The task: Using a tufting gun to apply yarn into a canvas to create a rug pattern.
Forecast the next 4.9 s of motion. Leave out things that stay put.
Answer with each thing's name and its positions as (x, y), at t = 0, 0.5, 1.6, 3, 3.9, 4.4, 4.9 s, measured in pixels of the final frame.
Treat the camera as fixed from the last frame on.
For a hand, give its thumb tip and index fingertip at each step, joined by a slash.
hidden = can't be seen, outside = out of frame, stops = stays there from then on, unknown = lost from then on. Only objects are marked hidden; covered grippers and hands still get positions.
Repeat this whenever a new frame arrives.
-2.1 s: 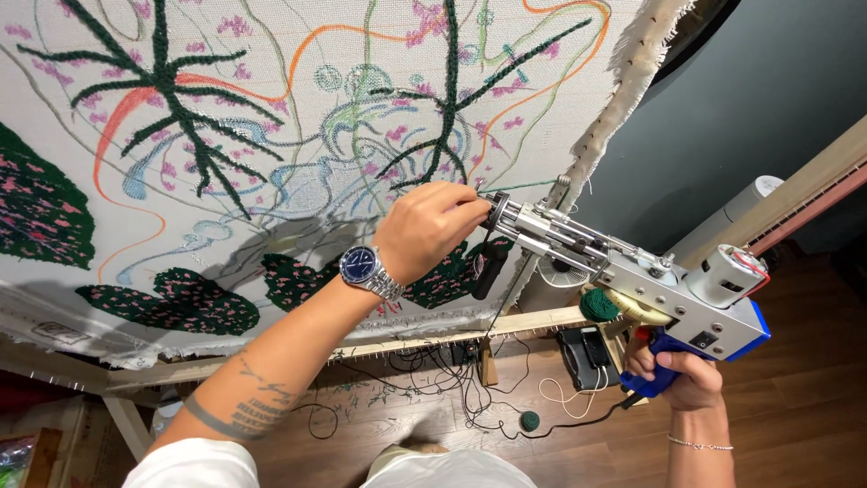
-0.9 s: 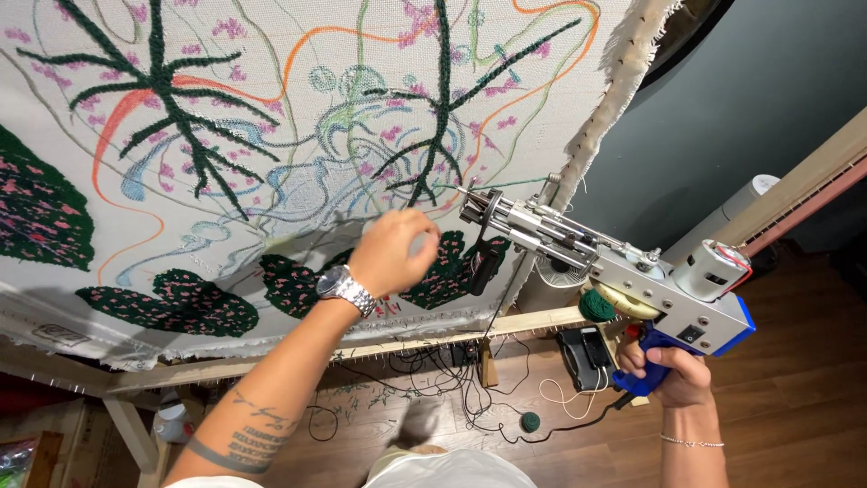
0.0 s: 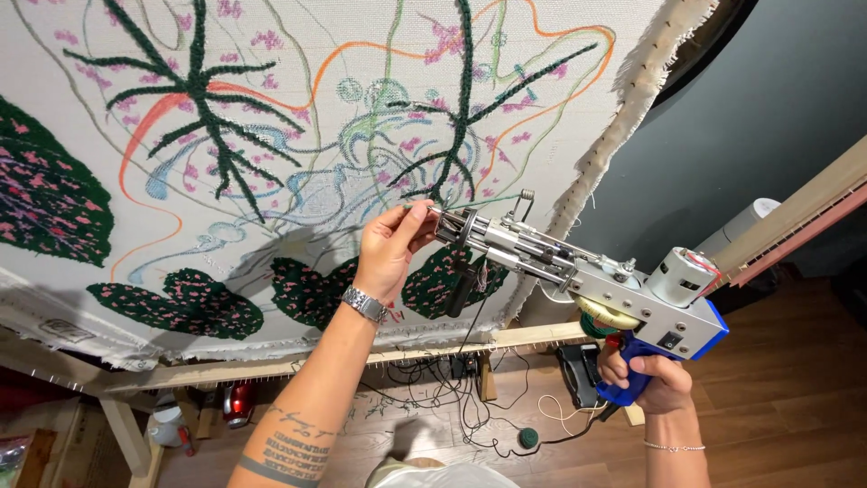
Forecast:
silver and blue tufting gun: (596, 282) (593, 283) (559, 276) (573, 278) (588, 253) (605, 231) (609, 227)
left hand: (417, 211)/(429, 202) (427, 219)/(440, 215) (469, 279)/(474, 275) (493, 290)/(492, 283) (498, 248)/(496, 231) (522, 215)/(517, 202) (527, 210)/(522, 198)
right hand: (642, 364)/(609, 328) (640, 363)/(596, 327) (587, 346)/(562, 337) (609, 354)/(580, 343) (616, 334)/(606, 310) (619, 313)/(619, 292) (624, 309)/(624, 286)

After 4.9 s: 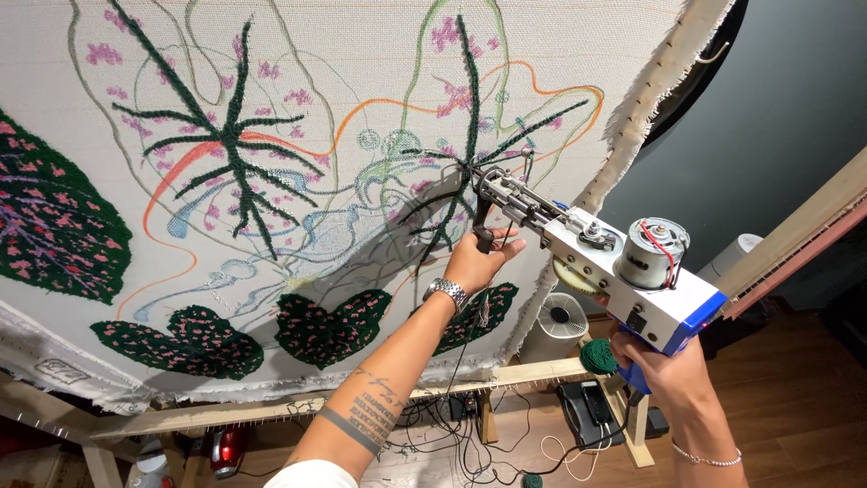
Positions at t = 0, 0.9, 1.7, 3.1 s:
silver and blue tufting gun: (599, 260) (546, 234) (536, 238) (534, 255)
left hand: (522, 246)/(517, 235) (504, 219)/(497, 214) (476, 215)/(486, 207) (488, 219)/(484, 215)
right hand: (616, 336)/(615, 315) (575, 315)/(583, 287) (569, 302)/(571, 268) (561, 322)/(565, 274)

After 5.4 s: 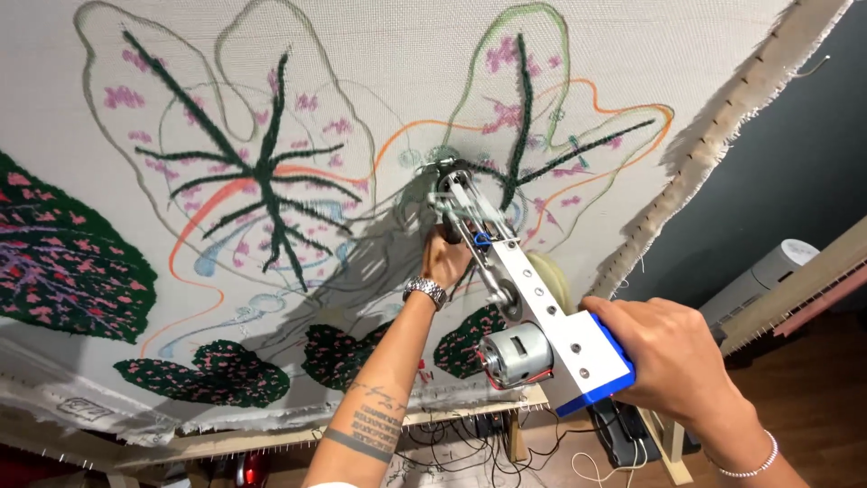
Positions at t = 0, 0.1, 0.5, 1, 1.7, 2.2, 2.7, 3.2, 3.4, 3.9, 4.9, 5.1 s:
silver and blue tufting gun: (526, 291) (525, 292) (579, 302) (696, 292) (682, 321) (695, 331) (696, 331) (704, 342) (709, 344) (715, 331) (726, 344) (754, 346)
left hand: (457, 229)/(456, 226) (444, 226)/(457, 223) (485, 272)/(498, 258) (573, 281)/(582, 263) (587, 312)/(571, 296) (597, 314)/(593, 314) (587, 311)/(598, 306) (599, 321)/(593, 324) (601, 322)/(601, 322) (602, 313)/(597, 311) (615, 314)/(618, 307) (634, 308)/(636, 301)
right hand: (579, 367)/(585, 298) (581, 365)/(583, 298) (647, 365)/(651, 320) (717, 382)/(714, 366) (722, 418)/(703, 392) (727, 422)/(697, 386) (733, 426)/(706, 390) (736, 438)/(706, 398) (734, 439)/(711, 404) (758, 447)/(735, 403) (741, 426)/(725, 406) (773, 427)/(758, 401)

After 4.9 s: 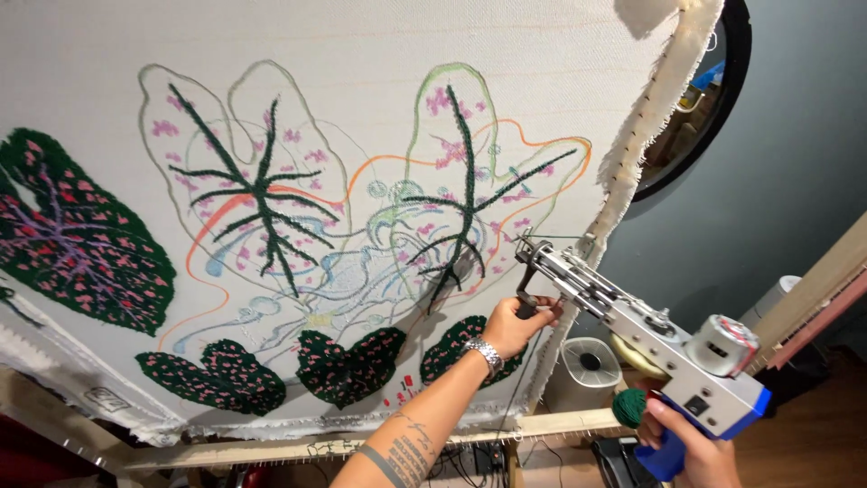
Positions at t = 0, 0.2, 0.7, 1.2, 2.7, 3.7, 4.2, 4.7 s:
silver and blue tufting gun: (642, 333) (667, 334) (698, 341) (663, 338) (654, 330) (639, 326) (657, 331) (649, 334)
left hand: (551, 312)/(556, 308) (568, 307)/(572, 302) (595, 308)/(595, 308) (571, 316)/(570, 317) (564, 315)/(562, 317) (555, 314)/(552, 317) (560, 302)/(561, 299) (547, 304)/(551, 302)
right hand: (655, 405)/(646, 390) (682, 404)/(676, 385) (707, 405)/(702, 385) (677, 402)/(673, 391) (667, 396)/(666, 386) (655, 400)/(661, 396) (671, 406)/(674, 389) (663, 415)/(671, 382)

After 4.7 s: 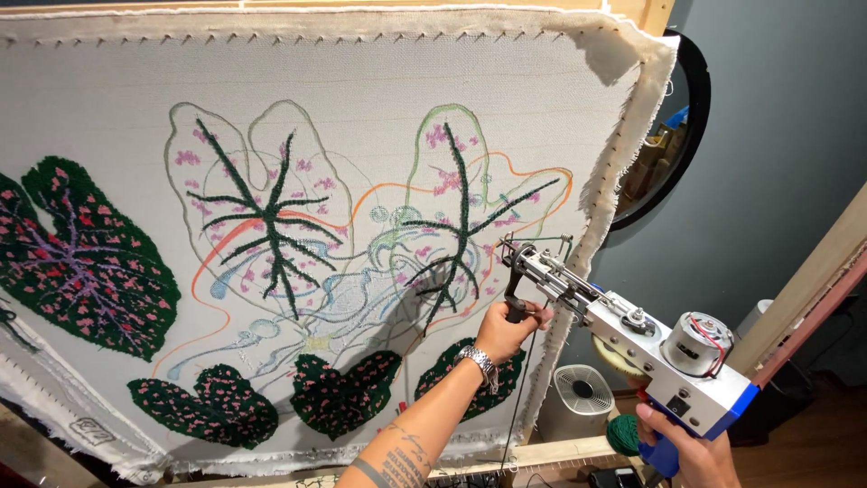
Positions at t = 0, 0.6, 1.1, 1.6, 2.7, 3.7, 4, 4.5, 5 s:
silver and blue tufting gun: (629, 339) (605, 347) (601, 355) (609, 333) (596, 315) (610, 361) (623, 368) (619, 360) (613, 353)
left hand: (541, 317)/(544, 315) (534, 337)/(529, 340) (526, 342)/(524, 344) (528, 320)/(520, 313) (516, 308)/(511, 304) (535, 356)/(529, 356) (546, 359)/(538, 360) (538, 338)/(533, 345) (542, 343)/(533, 342)
right hand: (643, 407)/(650, 380) (627, 416)/(621, 394) (624, 419)/(626, 401) (617, 406)/(607, 382) (604, 389)/(595, 371) (631, 449)/(622, 418) (643, 458)/(634, 423) (641, 443)/(637, 412) (636, 433)/(635, 417)

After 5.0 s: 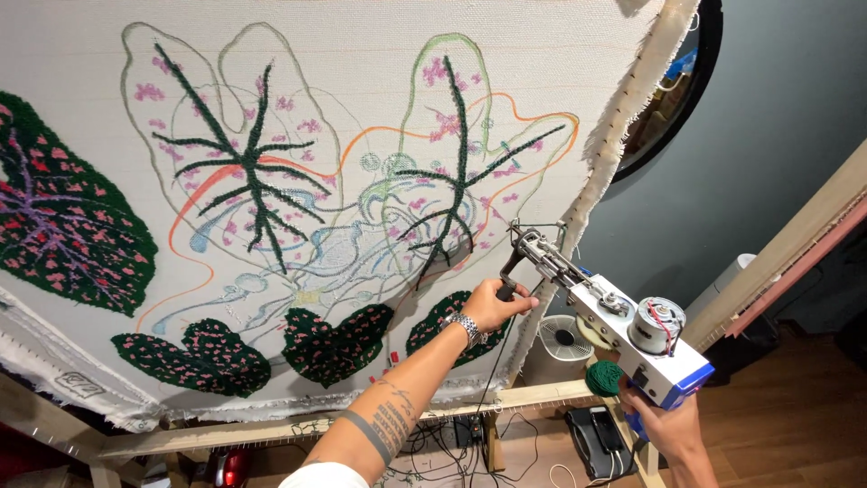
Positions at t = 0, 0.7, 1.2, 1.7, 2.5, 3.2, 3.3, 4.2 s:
silver and blue tufting gun: (610, 314) (604, 310) (605, 309) (604, 307) (595, 300) (553, 283) (552, 284) (541, 288)
left hand: (536, 303)/(525, 302) (533, 299)/(522, 298) (535, 296)/(523, 297) (534, 293)/(522, 294) (530, 290)/(518, 291) (505, 263)/(498, 267) (501, 257)/(493, 266) (482, 251)/(464, 257)
right hand: (626, 393)/(627, 377) (618, 387)/(620, 368) (620, 385)/(621, 369) (619, 381)/(623, 369) (613, 377)/(616, 364) (566, 345)/(580, 330) (564, 346)/(572, 334) (535, 353)/(541, 348)

